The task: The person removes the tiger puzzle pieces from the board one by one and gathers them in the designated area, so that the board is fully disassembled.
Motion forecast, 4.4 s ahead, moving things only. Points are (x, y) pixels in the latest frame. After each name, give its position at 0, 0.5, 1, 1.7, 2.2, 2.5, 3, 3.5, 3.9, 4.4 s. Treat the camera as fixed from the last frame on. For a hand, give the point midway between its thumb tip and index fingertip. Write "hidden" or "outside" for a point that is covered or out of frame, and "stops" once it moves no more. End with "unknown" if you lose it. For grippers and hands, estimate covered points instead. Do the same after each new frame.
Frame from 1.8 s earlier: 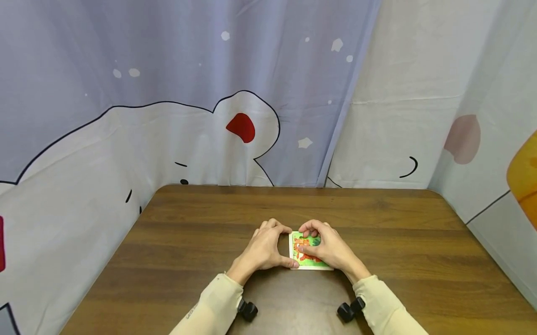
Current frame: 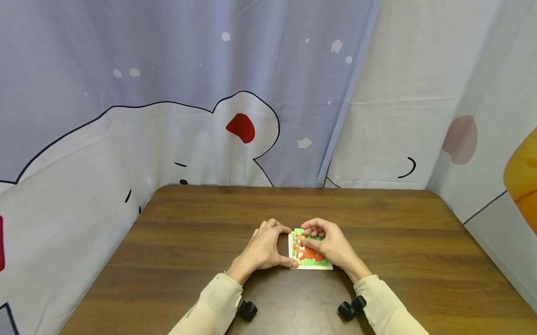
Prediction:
green corner puzzle piece with tiger ear: (300, 234) (308, 226) (333, 218) (365, 216) (382, 221) (390, 223) (396, 234) (394, 237) stops
right hand: (298, 233) (308, 225) (332, 218) (363, 215) (381, 220) (389, 222) (395, 232) (392, 235) stops

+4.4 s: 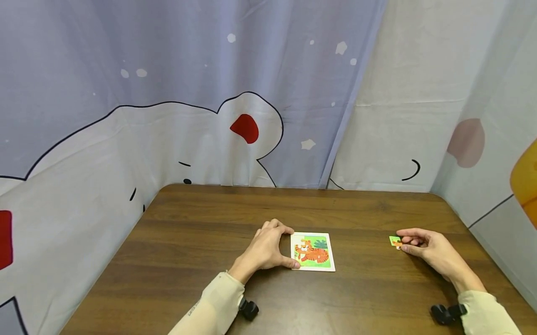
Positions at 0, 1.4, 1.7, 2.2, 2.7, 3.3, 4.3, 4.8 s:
right hand: (393, 238) (384, 208) (365, 206) (333, 212) (312, 227) (303, 241) (300, 248) (299, 249)

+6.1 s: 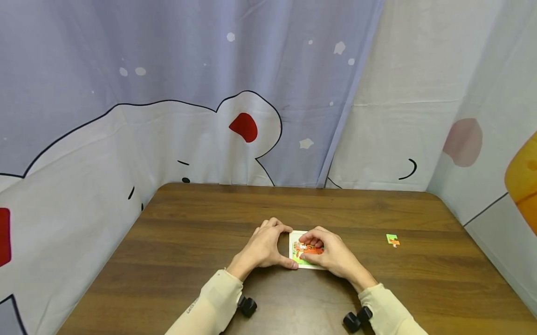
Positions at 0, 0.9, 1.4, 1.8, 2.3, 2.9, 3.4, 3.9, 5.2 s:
orange and white tiger face puzzle piece: (300, 247) (299, 247) (300, 247) (300, 246) (299, 246) (299, 246) (299, 245) (299, 245) (317, 228)
right hand: (297, 248) (297, 246) (297, 246) (298, 245) (298, 244) (297, 243) (297, 243) (297, 243) (317, 227)

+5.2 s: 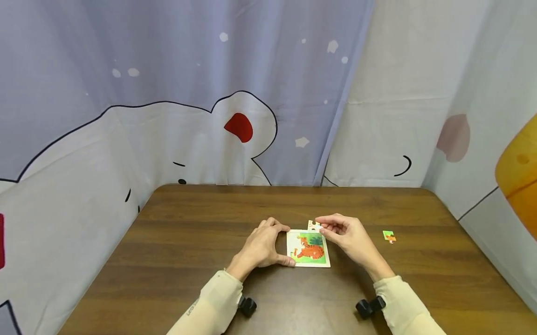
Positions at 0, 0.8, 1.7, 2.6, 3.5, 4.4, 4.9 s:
orange and white tiger face puzzle piece: (314, 226) (355, 218) (396, 225) (397, 249) (396, 255) stops
right hand: (314, 225) (355, 217) (394, 223) (394, 244) (393, 250) (399, 242) (389, 217)

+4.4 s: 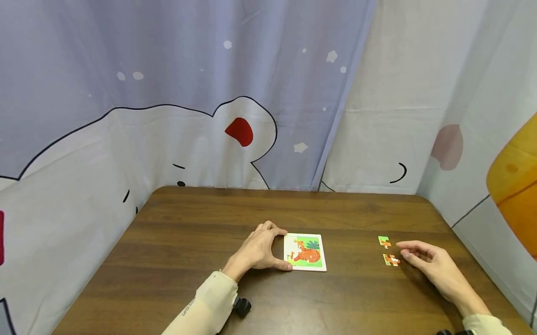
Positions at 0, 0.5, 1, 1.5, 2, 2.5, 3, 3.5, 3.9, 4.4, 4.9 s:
right hand: (394, 247) (384, 222) (359, 216) (329, 215) (309, 223) (300, 237) (296, 244) (294, 249) (292, 252) (290, 256) (289, 258)

